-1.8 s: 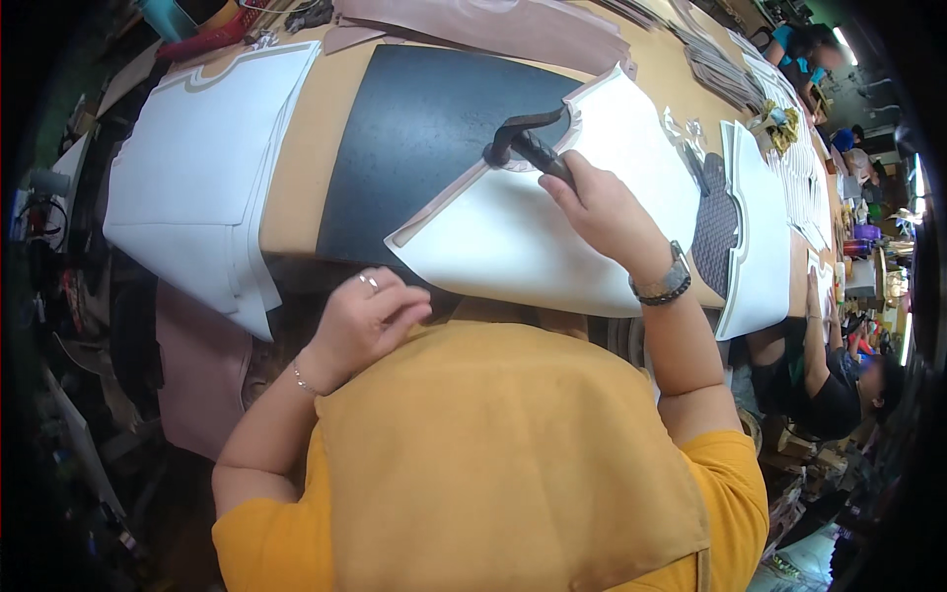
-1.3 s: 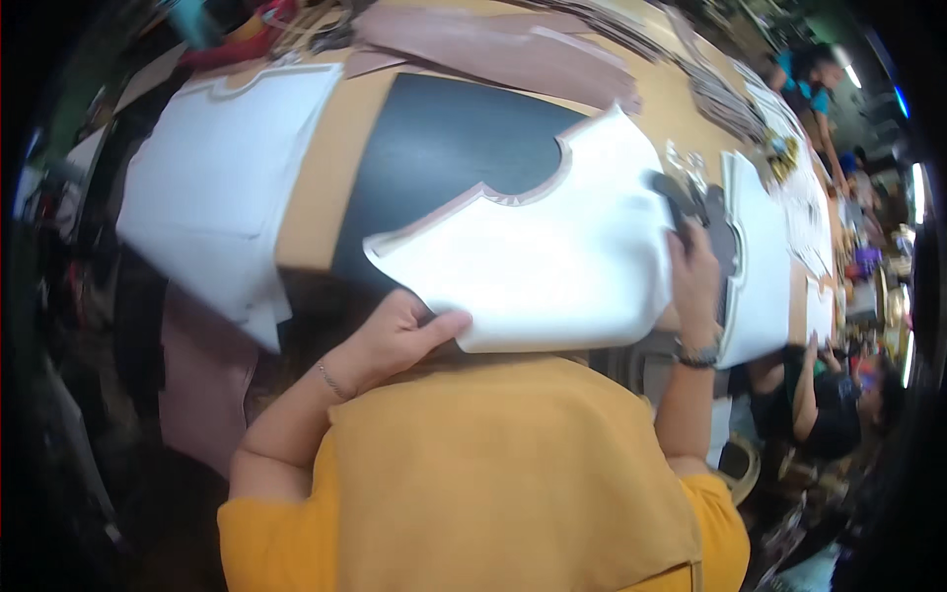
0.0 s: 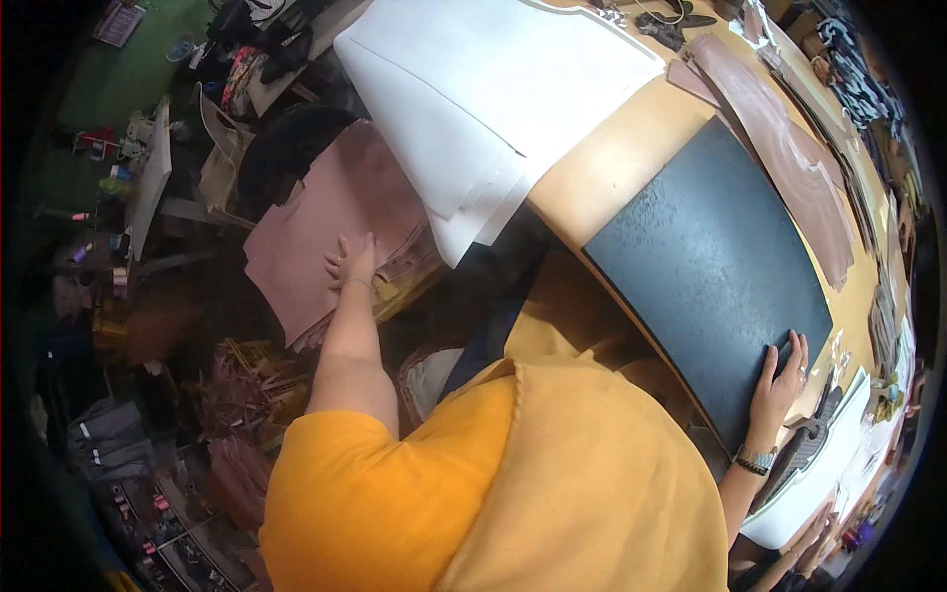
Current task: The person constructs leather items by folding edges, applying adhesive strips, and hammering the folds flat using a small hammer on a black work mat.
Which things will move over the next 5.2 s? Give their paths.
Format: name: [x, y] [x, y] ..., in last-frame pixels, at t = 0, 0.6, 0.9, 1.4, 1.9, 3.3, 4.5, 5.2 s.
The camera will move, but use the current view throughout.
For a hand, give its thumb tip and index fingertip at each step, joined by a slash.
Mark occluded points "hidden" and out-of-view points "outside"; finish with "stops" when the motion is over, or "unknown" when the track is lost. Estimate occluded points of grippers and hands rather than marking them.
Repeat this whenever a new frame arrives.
white and mauve notched leather panel: [333, 225] [397, 231] stops
white and mauve notched leather panel: [496, 81] [496, 81] [491, 54] [492, 35] [713, 262] [717, 259] [728, 279] [714, 335]
small black thread snips: hidden hidden hidden hidden hidden [773, 374] [818, 393] [807, 404]
left hand: [374, 232]/[339, 234] [394, 98]/[359, 83] [583, 84]/[558, 47] outside [631, 336]/[661, 308] [681, 410]/[736, 403] [687, 323]/[734, 248] [764, 257]/[777, 219]
right hand: [778, 350]/[796, 333] [771, 351]/[792, 336] [768, 350]/[789, 335] [767, 347]/[788, 333] [816, 405]/[817, 391] [782, 357]/[763, 376] [818, 390]/[804, 385] [807, 397]/[807, 391]

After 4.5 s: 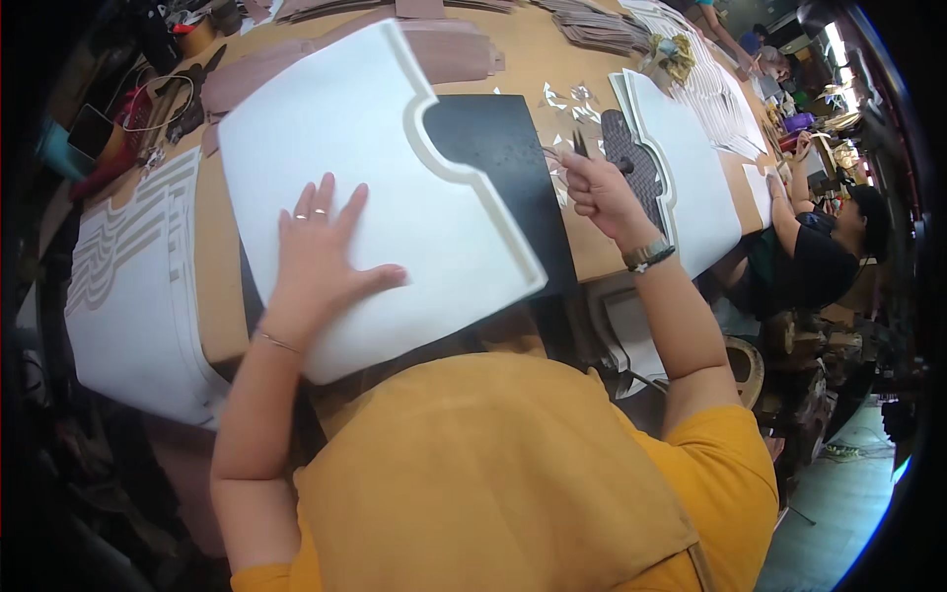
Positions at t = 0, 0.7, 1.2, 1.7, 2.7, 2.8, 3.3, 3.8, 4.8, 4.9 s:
white and mauve notched leather panel: [370, 215] [425, 251] [409, 263] [408, 257] [409, 261] [409, 262] [409, 262] [408, 262] [394, 151] [389, 175]
small black thread snips: [580, 149] [589, 165] [453, 136] [421, 146] [413, 135] [412, 136] [403, 123] [417, 103] [518, 268] [519, 268]
left hand: [388, 279]/[353, 189] [394, 151]/[375, 114] [401, 153]/[387, 126] [389, 127]/[393, 132] [388, 121]/[393, 125] [388, 121]/[393, 125] [388, 122]/[390, 129] [386, 147]/[382, 114] [442, 235]/[455, 154] [453, 336]/[475, 248]
right hand: [575, 149]/[561, 163] [579, 163]/[578, 158] [444, 136]/[448, 144] [414, 135]/[424, 147] [410, 123]/[422, 146] [407, 123]/[420, 146] [402, 121]/[419, 144] [407, 115]/[416, 99] [505, 274]/[506, 260] [507, 259]/[503, 266]

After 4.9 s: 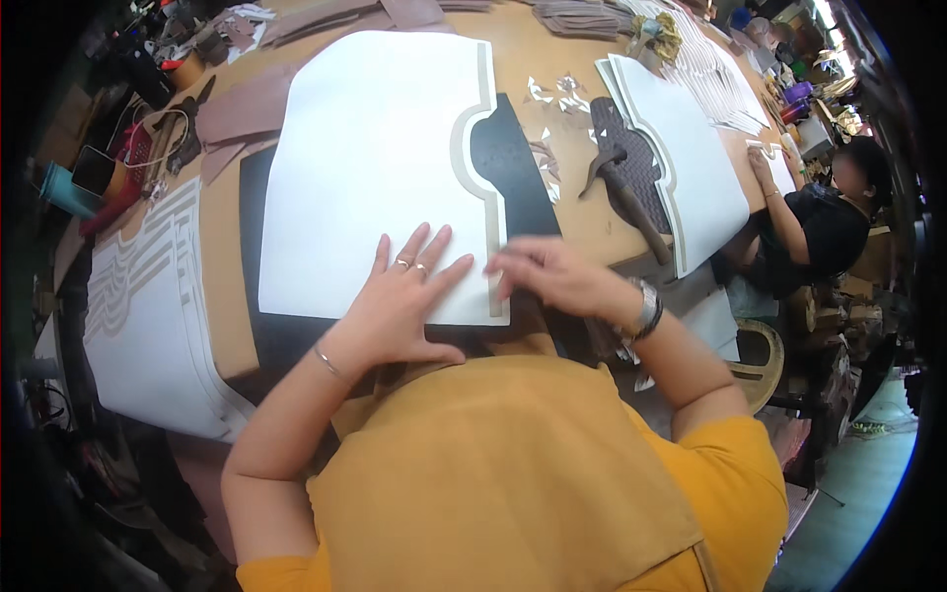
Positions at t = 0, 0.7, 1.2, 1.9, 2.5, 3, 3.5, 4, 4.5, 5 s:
white and mauve notched leather panel: [382, 185] [385, 201] [385, 201] [385, 201] [385, 201] [385, 201] [385, 201] [385, 201] [385, 201] [388, 219]
small black thread snips: [513, 266] [526, 204] [527, 194] [511, 197] [517, 186] [513, 135] [511, 139] [510, 143] [561, 120] [580, 119]
left hand: [454, 339]/[469, 250] [469, 337]/[496, 284] [473, 338]/[498, 284] [468, 337]/[497, 283] [473, 340]/[496, 281] [477, 341]/[490, 281] [481, 348]/[491, 282] [485, 350]/[492, 282] [438, 295]/[416, 218] [389, 329]/[318, 306]
right hand: [500, 259]/[499, 265] [509, 195]/[525, 227] [509, 188]/[533, 217] [498, 193]/[523, 218] [504, 179]/[523, 202] [507, 145]/[519, 132] [508, 147]/[522, 138] [505, 151]/[518, 142] [550, 127]/[560, 119] [470, 227]/[462, 190]

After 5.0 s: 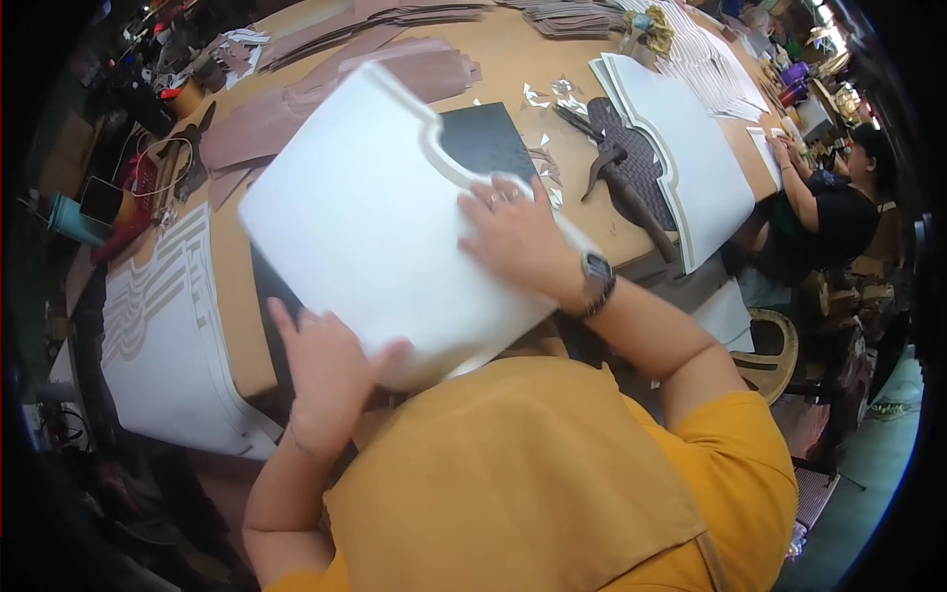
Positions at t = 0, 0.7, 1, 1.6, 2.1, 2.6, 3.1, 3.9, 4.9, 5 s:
small dark hammer: [629, 198] [629, 198] [621, 184] [604, 156] [589, 134] [509, 154] [487, 162] [450, 190] [471, 206] [469, 207]
white and mauve notched leather panel: [392, 237] [424, 277] [430, 276] [424, 281] [420, 290] stops
left hand: [401, 344]/[331, 325] [437, 222]/[416, 193] [450, 185]/[441, 172] [443, 192]/[451, 178] [429, 195]/[442, 182] [420, 200]/[428, 192] [413, 206]/[416, 201] [409, 263]/[382, 245] [410, 241]/[404, 228] [412, 238]/[410, 227]
right hand: [474, 238]/[463, 202] [496, 166]/[481, 146] [499, 166]/[483, 153] [549, 157]/[535, 137] [593, 166]/[594, 159] [523, 185]/[537, 180] [505, 194]/[520, 185] [480, 216]/[496, 201] [493, 238]/[512, 224] [491, 237]/[511, 223]

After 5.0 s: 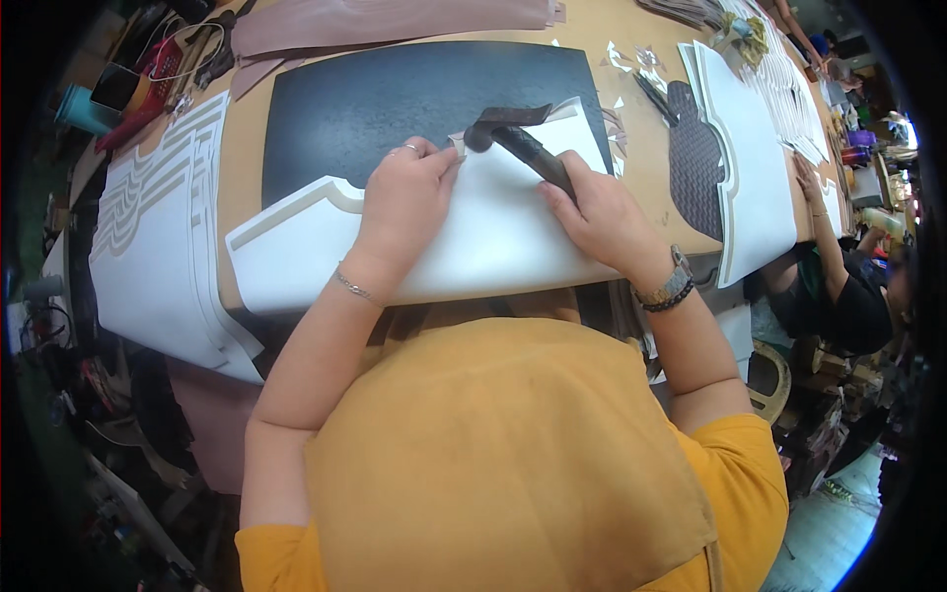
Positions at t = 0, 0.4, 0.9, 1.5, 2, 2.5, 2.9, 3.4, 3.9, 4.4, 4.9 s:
small dark hammer: [527, 149] [509, 131] [509, 146] [513, 157] [493, 158] [564, 104] [543, 119] [538, 134] [520, 159] [495, 192] [482, 184]
white and mauve notched leather panel: [444, 229] [444, 235] [441, 232] [441, 233] [438, 237] [507, 216] [505, 215] [501, 221] [494, 226] [490, 230] [486, 231]
left hand: [454, 167]/[454, 154] [453, 166]/[455, 155] [445, 183]/[442, 164] [437, 187]/[432, 175] [426, 198]/[425, 186] [460, 163]/[453, 146] [456, 176]/[452, 163] [443, 192]/[435, 181] [422, 200]/[416, 189] [412, 208]/[413, 194] [402, 207]/[400, 205]
right hand: [542, 188]/[565, 180] [520, 172]/[545, 160] [526, 180]/[550, 170] [536, 191]/[559, 180] [525, 191]/[549, 178] [574, 144]/[593, 142] [552, 162]/[572, 154] [551, 179]/[573, 170] [538, 197]/[562, 188] [520, 233]/[546, 217] [506, 229]/[533, 215]

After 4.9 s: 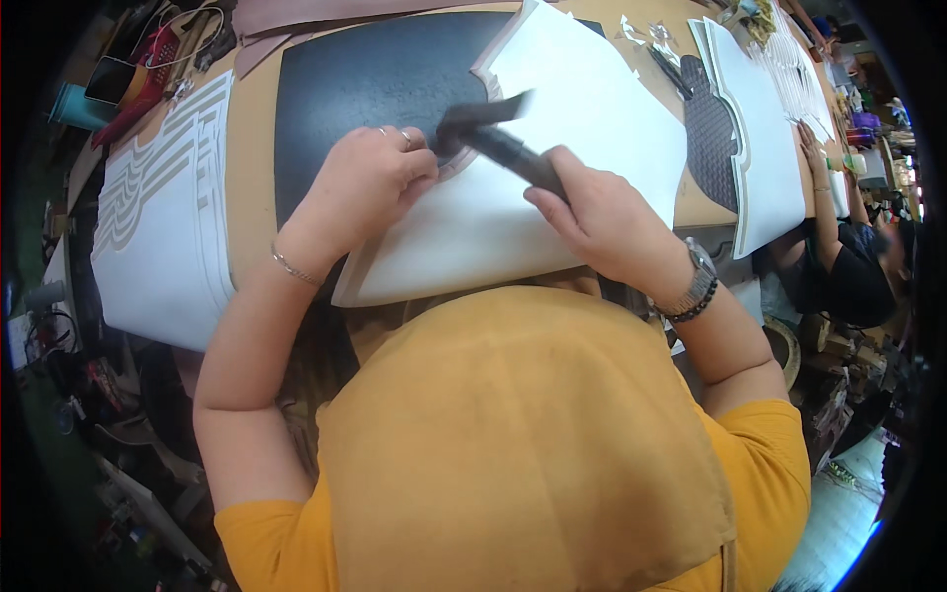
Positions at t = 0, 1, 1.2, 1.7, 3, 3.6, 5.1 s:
small dark hammer: [507, 151] [511, 173] [496, 172] [463, 161] [456, 139] [437, 167] [461, 148]
left hand: [423, 178]/[421, 175] [398, 177]/[408, 173] [400, 194]/[405, 181] [407, 212]/[379, 180] [389, 206]/[390, 179] [378, 233]/[380, 205] [362, 258]/[358, 248]
right hand: [534, 196]/[560, 182] [535, 214]/[561, 199] [520, 206]/[545, 190] [492, 200]/[517, 185] [485, 178]/[507, 162] [474, 207]/[488, 181] [493, 185]/[509, 166]

